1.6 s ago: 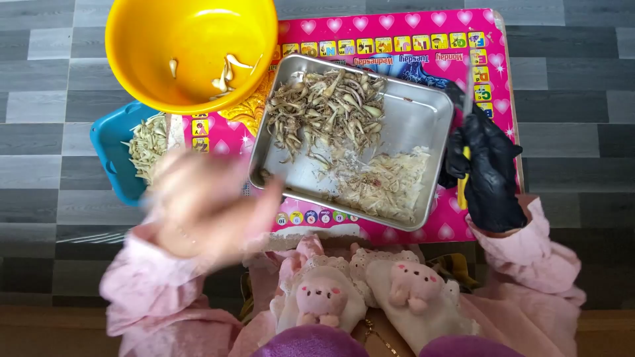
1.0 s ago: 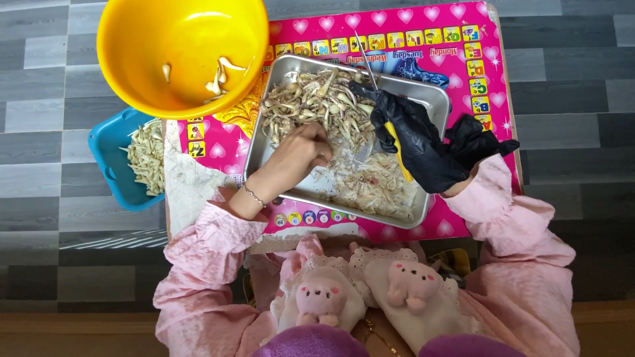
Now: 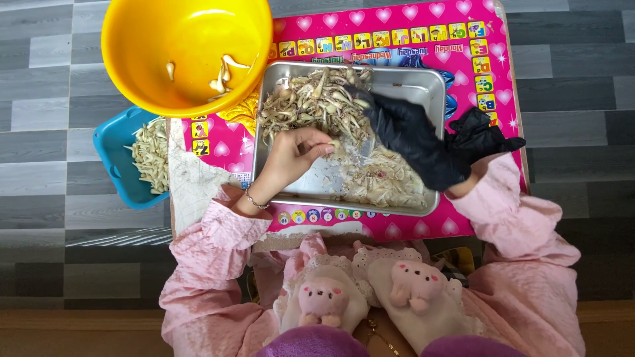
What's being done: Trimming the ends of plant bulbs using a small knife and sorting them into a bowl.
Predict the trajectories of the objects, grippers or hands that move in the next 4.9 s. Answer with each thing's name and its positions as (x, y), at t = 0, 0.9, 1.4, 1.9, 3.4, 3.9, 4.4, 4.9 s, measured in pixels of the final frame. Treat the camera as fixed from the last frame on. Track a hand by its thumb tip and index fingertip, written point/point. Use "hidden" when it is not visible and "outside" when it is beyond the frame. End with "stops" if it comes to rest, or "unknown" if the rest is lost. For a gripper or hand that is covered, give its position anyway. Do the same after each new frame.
small knife with yellow handle: (363, 103) (350, 127) (348, 128) (349, 130) (360, 116) (365, 115) (371, 110) (348, 135)
small plant bulb with stem: (333, 147) (357, 140) (360, 142) (352, 143) (357, 146) (360, 140) (351, 130) (347, 132)
left hand: (335, 149)/(334, 144) (351, 143)/(355, 142) (354, 147)/(361, 142) (352, 144)/(353, 140) (359, 149)/(359, 148) (358, 149)/(362, 150) (354, 142)/(358, 137) (348, 141)/(350, 140)
right hand: (372, 105)/(365, 96) (353, 146)/(360, 136) (359, 151)/(362, 139) (357, 145)/(360, 138) (372, 138)/(374, 136) (373, 135)/(368, 123) (378, 140)/(363, 115) (355, 142)/(348, 115)

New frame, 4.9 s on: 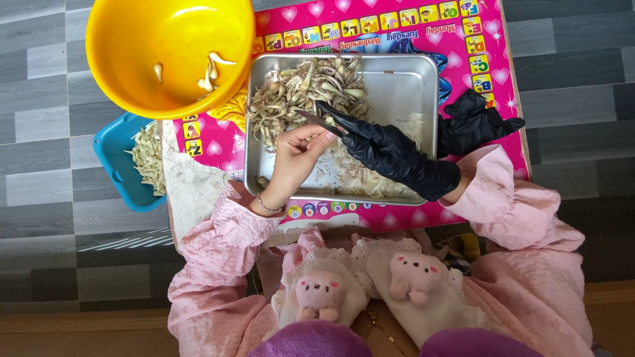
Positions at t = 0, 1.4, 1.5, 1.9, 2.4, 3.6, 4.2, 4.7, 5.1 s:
left hand: (333, 134)/(335, 133) (326, 132)/(335, 136) (328, 131)/(337, 145) (325, 130)/(325, 133) (321, 129)/(325, 126) (325, 127)/(326, 122) stops
right hand: (337, 134)/(328, 107) (353, 123)/(343, 112) (354, 123)/(343, 113) (356, 124)/(343, 117) (356, 126)/(343, 123) (352, 139)/(338, 134) (356, 137)/(339, 131) stops

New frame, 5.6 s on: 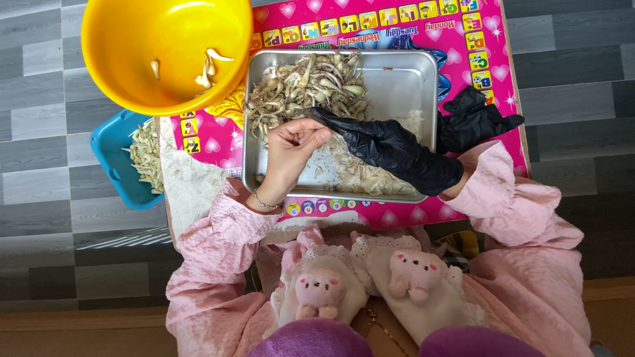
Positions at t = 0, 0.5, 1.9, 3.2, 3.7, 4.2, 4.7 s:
small knife with yellow handle: (330, 125) (329, 128) (334, 124) (330, 129) (329, 129) (329, 122) (338, 114)
right hand: (345, 127)/(332, 129) (347, 128)/(336, 130) (350, 128)/(342, 134) (342, 121)/(338, 133) (340, 123)/(337, 137) (341, 121)/(340, 137) (353, 124)/(352, 138)

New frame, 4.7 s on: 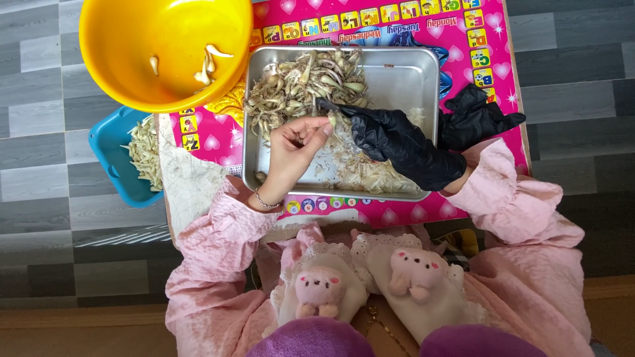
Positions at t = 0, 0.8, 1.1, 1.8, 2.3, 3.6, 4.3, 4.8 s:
small knife with yellow handle: (339, 111) (331, 123) (334, 122) (339, 117) (328, 126) (327, 126) (327, 125) (326, 132)
left hand: (332, 129)/(332, 123) (332, 130)/(333, 125) (324, 125)/(321, 115) (334, 129)/(335, 120) (327, 130)/(327, 127) (322, 131)/(325, 135) (329, 134)/(328, 139) (331, 137)/(322, 145)
right hand: (355, 121)/(353, 136) (345, 120)/(339, 123) (351, 123)/(345, 125) (357, 124)/(350, 124) (345, 121)/(339, 120) stops

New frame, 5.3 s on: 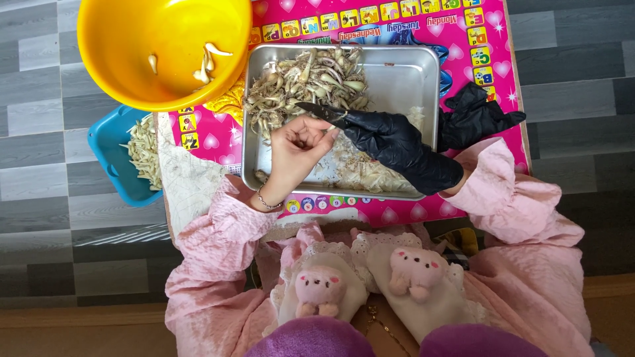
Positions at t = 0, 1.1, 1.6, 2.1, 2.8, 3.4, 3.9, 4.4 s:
small knife with yellow handle: (331, 116) (331, 122) (334, 122) (338, 101) (353, 93) (351, 101) (355, 106) (347, 112)
small plant bulb with stem: (336, 122) (340, 118) (341, 118) (337, 121) (340, 118) (341, 128) (345, 134) (331, 128)
right hand: (354, 123)/(347, 111) (364, 118)/(351, 112) (347, 125)/(341, 100) (355, 120)/(350, 110) (363, 108)/(348, 97) (354, 128)/(357, 116) (353, 132)/(352, 126) (359, 129)/(343, 107)

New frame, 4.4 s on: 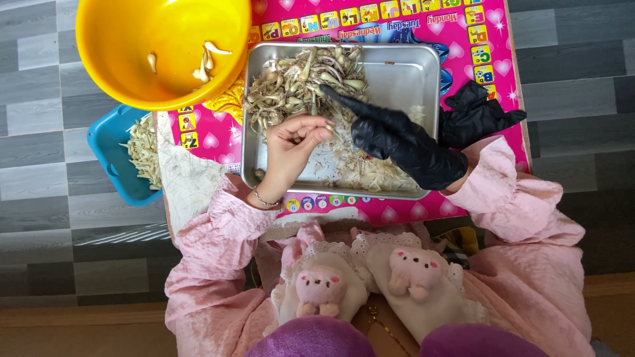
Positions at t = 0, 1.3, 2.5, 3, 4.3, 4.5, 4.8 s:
small knife with yellow handle: (346, 111) (326, 134) (333, 137) (332, 135) (332, 134) (332, 132) (334, 141)
small plant bulb with stem: (330, 128) (331, 142) stops
left hand: (335, 130)/(335, 121) (333, 139)/(331, 140) (331, 135)/(327, 134) (330, 134)/(326, 133) (331, 132)/(327, 130) (330, 133)/(327, 131) (332, 138)/(329, 138)
right hand: (359, 128)/(342, 106) (347, 149)/(335, 131) (351, 139)/(334, 129) (353, 139)/(337, 130) (357, 134)/(339, 129) (355, 138)/(336, 131) (353, 149)/(336, 127)

